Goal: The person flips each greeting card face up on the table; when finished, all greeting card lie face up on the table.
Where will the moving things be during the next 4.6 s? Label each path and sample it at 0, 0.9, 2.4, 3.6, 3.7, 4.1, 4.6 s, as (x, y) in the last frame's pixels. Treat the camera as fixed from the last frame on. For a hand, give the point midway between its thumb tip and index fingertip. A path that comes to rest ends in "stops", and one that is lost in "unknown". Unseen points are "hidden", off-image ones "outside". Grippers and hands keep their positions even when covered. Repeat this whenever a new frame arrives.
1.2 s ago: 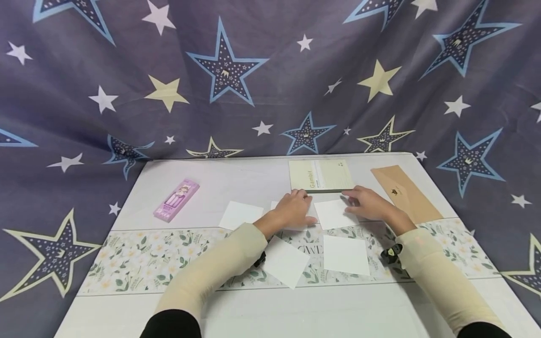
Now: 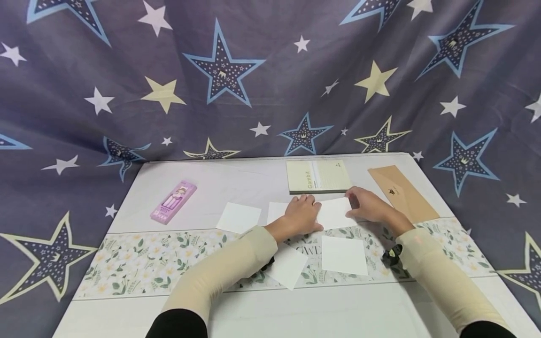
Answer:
white greeting card with calligraphy: (335, 213) (341, 197) (339, 211) stops
left hand: (315, 214) (321, 197) (321, 211) (317, 226) (317, 231) (321, 251) (321, 257)
right hand: (339, 204) (351, 200) (343, 208) (351, 218) (352, 221) (353, 233) (355, 241)

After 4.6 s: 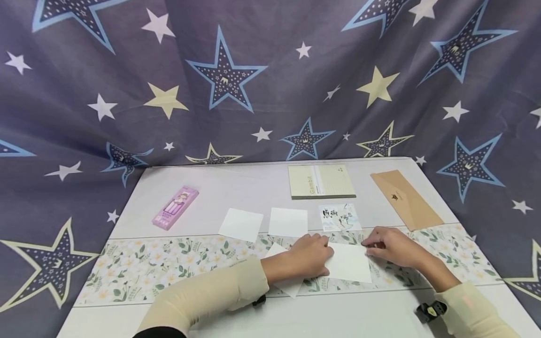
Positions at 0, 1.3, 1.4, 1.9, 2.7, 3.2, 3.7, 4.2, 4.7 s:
white greeting card with calligraphy: (348, 262) (350, 257) (350, 252) (352, 237) (353, 249) (354, 251) (353, 251) (347, 253) (347, 253)
left hand: (324, 263) (326, 245) (326, 241) (324, 237) (332, 247) (332, 253) (332, 254) (325, 243) (296, 223)
right hand: (358, 247) (363, 248) (363, 245) (365, 234) (357, 245) (357, 247) (357, 247) (353, 234) (329, 218)

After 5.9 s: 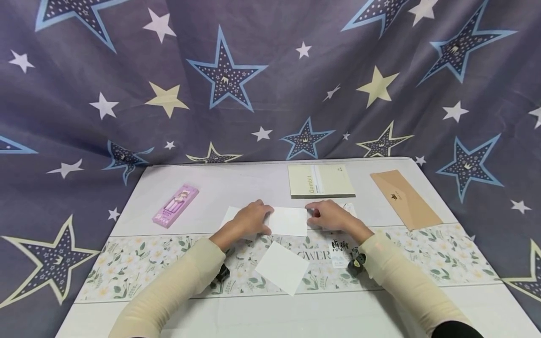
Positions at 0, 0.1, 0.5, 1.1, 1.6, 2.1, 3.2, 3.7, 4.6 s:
white greeting card with calligraphy: (288, 222) (288, 221) (288, 221) (290, 213) (292, 206) (296, 210) (296, 221) stops
left hand: (268, 220) (268, 220) (267, 220) (268, 207) (270, 209) (275, 206) (279, 216) (278, 217) (266, 252)
right hand: (300, 213) (300, 213) (298, 213) (301, 209) (306, 207) (302, 206) (300, 215) (300, 214) (301, 238)

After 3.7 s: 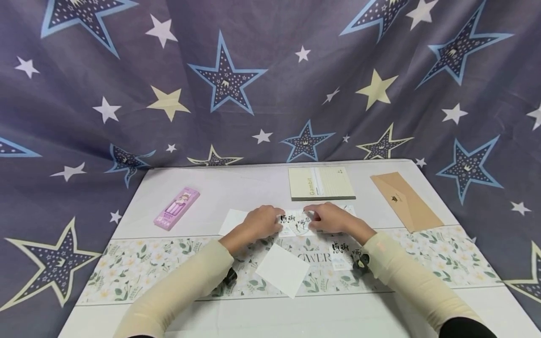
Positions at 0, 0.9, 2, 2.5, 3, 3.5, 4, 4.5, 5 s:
white greeting card with calligraphy: (283, 270) (283, 270) (283, 271) (283, 271) (283, 271) (286, 261) (288, 239) (293, 242) (301, 253)
left hand: (278, 219) (266, 254) (265, 257) (265, 256) (266, 255) (268, 242) (259, 235) (271, 234) (282, 248)
right hand: (300, 216) (301, 240) (294, 265) (293, 262) (293, 264) (297, 258) (299, 239) (301, 238) (307, 247)

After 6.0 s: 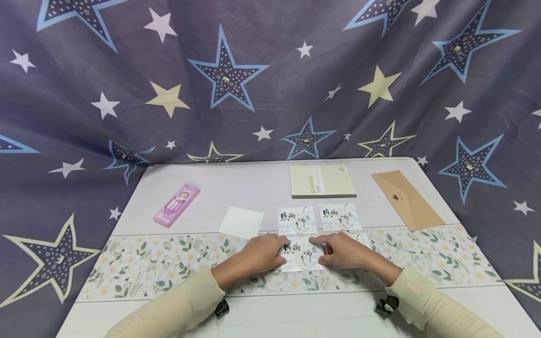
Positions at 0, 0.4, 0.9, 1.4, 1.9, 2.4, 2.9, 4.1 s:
white greeting card with calligraphy: (241, 223) (241, 223) (241, 223) (241, 223) (243, 226) (244, 226) (243, 224) (251, 206)
left hand: (283, 249) (278, 242) (240, 220) (222, 219) (221, 221) (222, 221) (221, 219) (225, 208)
right hand: (308, 249) (305, 241) (290, 227) (273, 215) (261, 217) (258, 220) (254, 213) (261, 202)

